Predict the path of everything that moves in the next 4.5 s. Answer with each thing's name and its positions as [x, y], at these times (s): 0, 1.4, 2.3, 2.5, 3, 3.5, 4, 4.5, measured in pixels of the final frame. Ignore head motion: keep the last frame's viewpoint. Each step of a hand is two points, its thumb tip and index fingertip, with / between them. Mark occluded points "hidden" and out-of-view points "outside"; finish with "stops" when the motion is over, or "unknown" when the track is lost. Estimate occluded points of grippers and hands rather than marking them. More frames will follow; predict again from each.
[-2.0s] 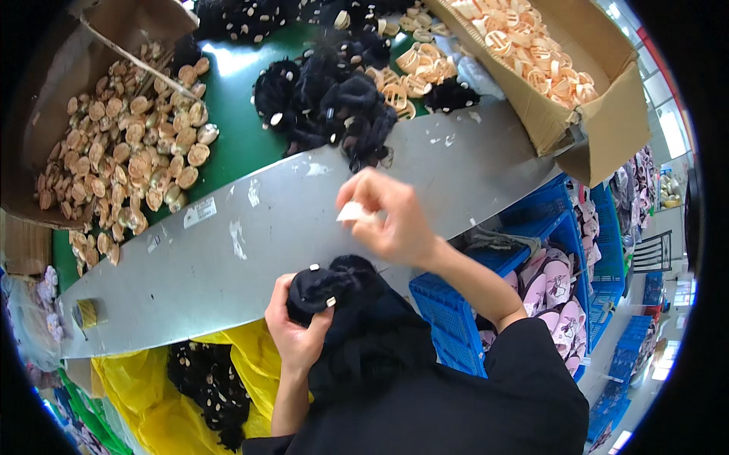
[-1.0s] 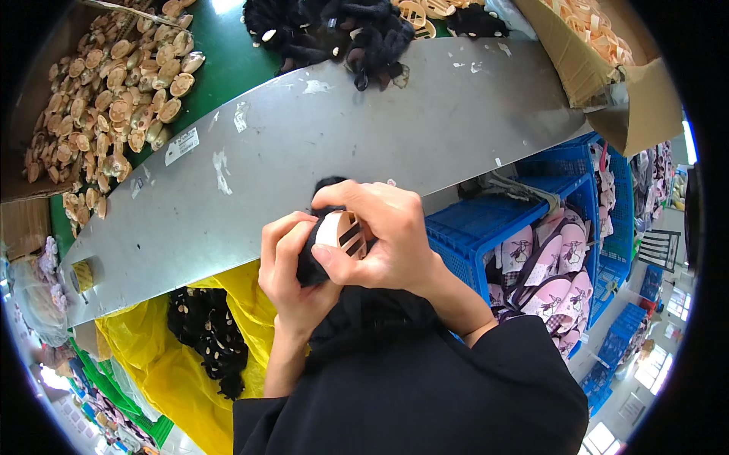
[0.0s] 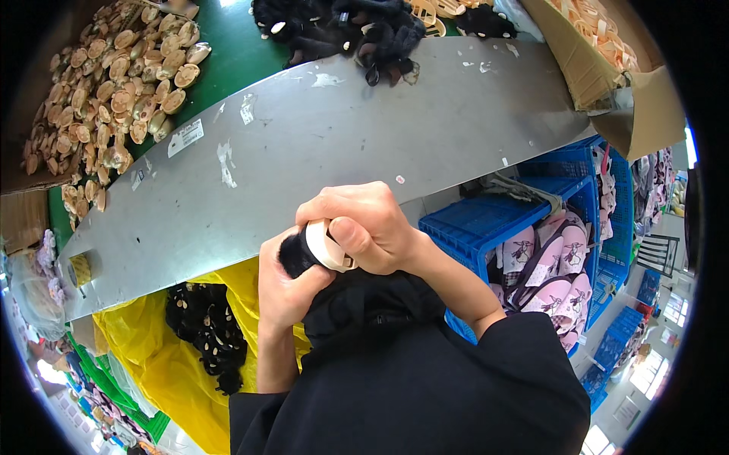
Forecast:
black plush toy: [303, 253] [308, 247] [295, 215] [301, 200] [292, 212] [160, 331] hidden hidden
peach slotted plastic ring: [329, 245] [332, 233] [316, 203] [325, 199] [297, 213] hidden hidden hidden
gold domed plastic piece: hidden hidden hidden hidden hidden hidden [157, 117] [126, 106]
left hand: [330, 267]/[334, 245] [338, 249]/[318, 232] [271, 214]/[276, 191] [307, 223]/[297, 228] [283, 238]/[274, 245] [150, 366]/[139, 363] [168, 121]/[158, 119] [139, 95]/[134, 91]
right hand: [335, 225]/[310, 220] [327, 217]/[313, 215] [300, 214]/[348, 210] [306, 205]/[336, 200] [294, 202]/[302, 163] [288, 211]/[285, 197] [369, 168]/[367, 174] [376, 175]/[372, 167]

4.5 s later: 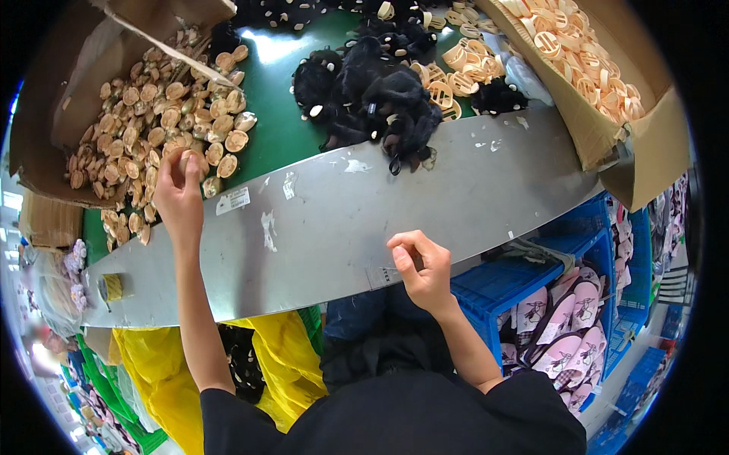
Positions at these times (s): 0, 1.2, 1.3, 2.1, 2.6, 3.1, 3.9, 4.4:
gold domed plastic piece: [182, 163] [446, 258] [443, 258] [370, 286] [388, 273] [385, 282] [380, 302] [414, 299]
black plush toy: [318, 83] [299, 115] [300, 147] [334, 282] [338, 260] [351, 286] [328, 300] [332, 316]
left hand: [195, 156]/[190, 150] [291, 117]/[279, 110] [287, 135]/[276, 132] [346, 280]/[324, 255] [310, 303]/[282, 278] [320, 329]/[336, 272] [311, 285]/[335, 279] [281, 286]/[322, 268]
right hand: [396, 250]/[393, 243] [439, 252]/[433, 252] [430, 255]/[423, 253] [347, 291]/[350, 273] [357, 268]/[363, 268] [346, 328]/[349, 320] [359, 309]/[359, 274] [398, 299]/[395, 276]

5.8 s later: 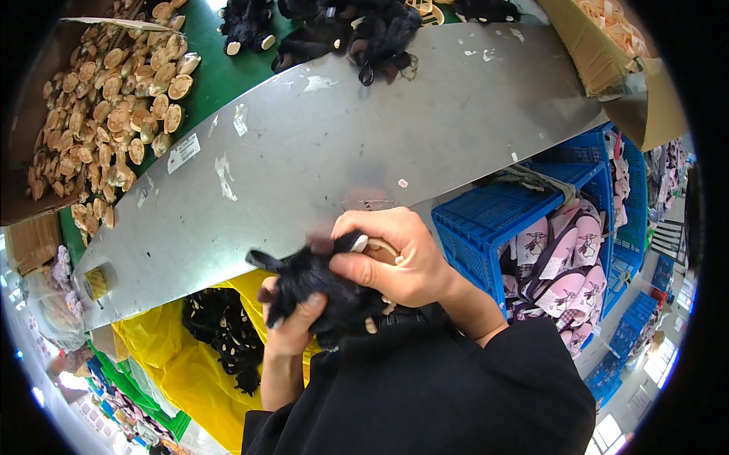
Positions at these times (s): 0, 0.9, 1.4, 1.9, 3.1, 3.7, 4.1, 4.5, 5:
gold domed plastic piece: [379, 253] [429, 210] [389, 276] [352, 239] [345, 220] [360, 241] [344, 240] [348, 220] [349, 241]
black plush toy: [322, 290] [317, 293] [310, 285] [306, 265] [332, 280] [315, 253] [306, 249] [316, 235] [322, 242]
left hand: [314, 294]/[309, 253] [310, 312]/[312, 223] [307, 300]/[303, 248] [317, 274]/[311, 263] [332, 294]/[341, 252] [323, 264]/[316, 236] [311, 254]/[307, 229] [324, 233]/[314, 231] [331, 246]/[306, 237]
right hand: [330, 270]/[334, 257] [414, 199]/[406, 160] [364, 292]/[353, 252] [320, 237]/[346, 204] [318, 245]/[320, 220] [357, 240]/[334, 226] [320, 254]/[333, 215] [318, 225]/[337, 192] [339, 247]/[336, 192]

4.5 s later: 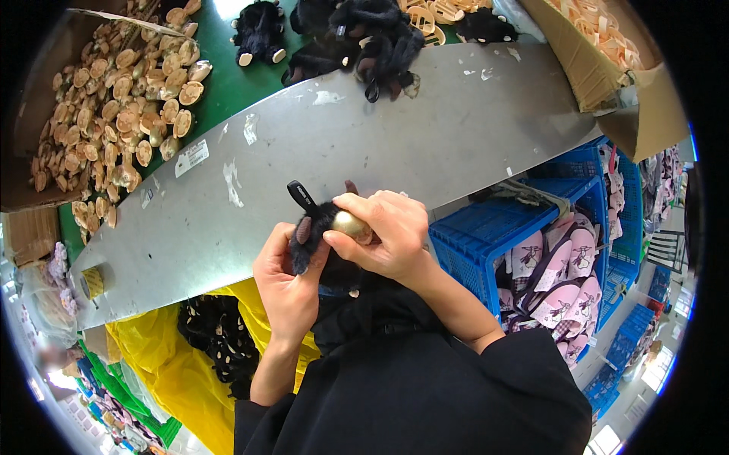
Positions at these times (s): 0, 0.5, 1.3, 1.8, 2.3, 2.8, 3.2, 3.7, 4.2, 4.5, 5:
gold domed plastic piece: [352, 227] [352, 247] [340, 307] [355, 317] hidden hidden hidden hidden hidden hidden hidden
black plush toy: [321, 241] [327, 247] [319, 297] [325, 306] [338, 343] [353, 345] [349, 318] [316, 289] [311, 284] [286, 277] [321, 272]
left hand: [328, 239]/[318, 238] [335, 251]/[312, 242] [317, 317]/[300, 283] [320, 329]/[303, 297] [336, 335]/[328, 324] [352, 351]/[333, 333] [364, 330]/[330, 320] [311, 296]/[285, 290] [348, 295]/[294, 293] [286, 292]/[263, 263] [337, 281]/[307, 249]
right hand: [323, 232]/[343, 200] [343, 252]/[342, 201] [364, 327]/[320, 275] [370, 339]/[328, 290] [353, 339]/[360, 326] [372, 348]/[375, 342] [353, 331]/[366, 320] [331, 295]/[328, 279] [321, 289]/[326, 265] [304, 318]/[304, 281] [324, 303]/[312, 236]

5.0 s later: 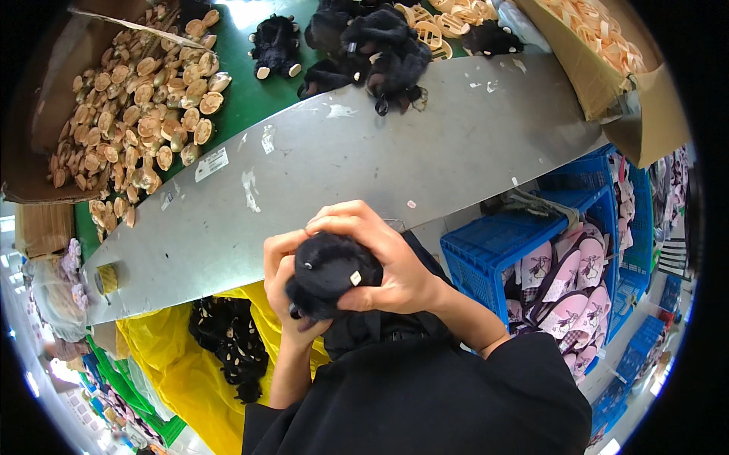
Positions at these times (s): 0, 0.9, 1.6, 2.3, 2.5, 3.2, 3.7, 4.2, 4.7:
black plush toy: [331, 273] [326, 279] [333, 264] [287, 254] [319, 244] [341, 267] [335, 268] [309, 228] [307, 217]
peach slotted plastic ring: hidden hidden hidden [432, 31] [431, 125] [353, 259] [359, 269] [325, 243] [324, 228]
left hand: [347, 283]/[319, 252] [326, 267]/[319, 254] [343, 276]/[326, 248] [291, 268]/[273, 248] [320, 257]/[306, 234] [375, 266]/[351, 248] [357, 266]/[332, 249] [302, 231]/[299, 220] [302, 237]/[302, 244]
right hand: [333, 302]/[324, 239] [336, 285]/[328, 252] [350, 281]/[347, 254] [434, 37]/[437, 37] [433, 70]/[424, 99] [343, 192]/[350, 219] [348, 218]/[355, 245] [306, 260]/[333, 235] [305, 231]/[344, 237]

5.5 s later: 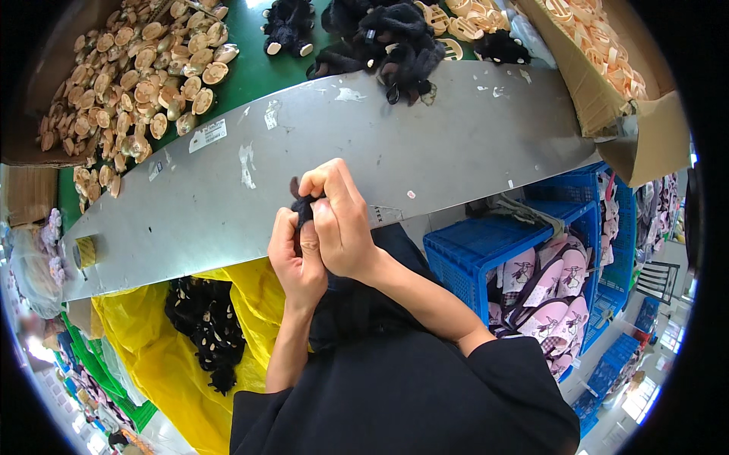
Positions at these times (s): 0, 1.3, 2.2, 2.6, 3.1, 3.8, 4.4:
black plush toy: [305, 216] [313, 218] [170, 317] [168, 321] [168, 321] hidden hidden
gold domed plastic piece: [115, 187] [115, 187] [115, 187] [115, 187] [108, 179] [222, 154] [463, 151]
left hand: [313, 219]/[312, 229] [317, 229]/[294, 234] [136, 315]/[148, 308] [140, 284]/[138, 289] [133, 172]/[114, 178] [395, 175]/[420, 127] [396, 144]/[417, 95]
right hand: [318, 206]/[308, 193] [340, 169]/[326, 164] [398, 172]/[392, 170] [394, 165]/[386, 163] [396, 166]/[393, 167] [371, 179]/[374, 132] [456, 160]/[445, 133]

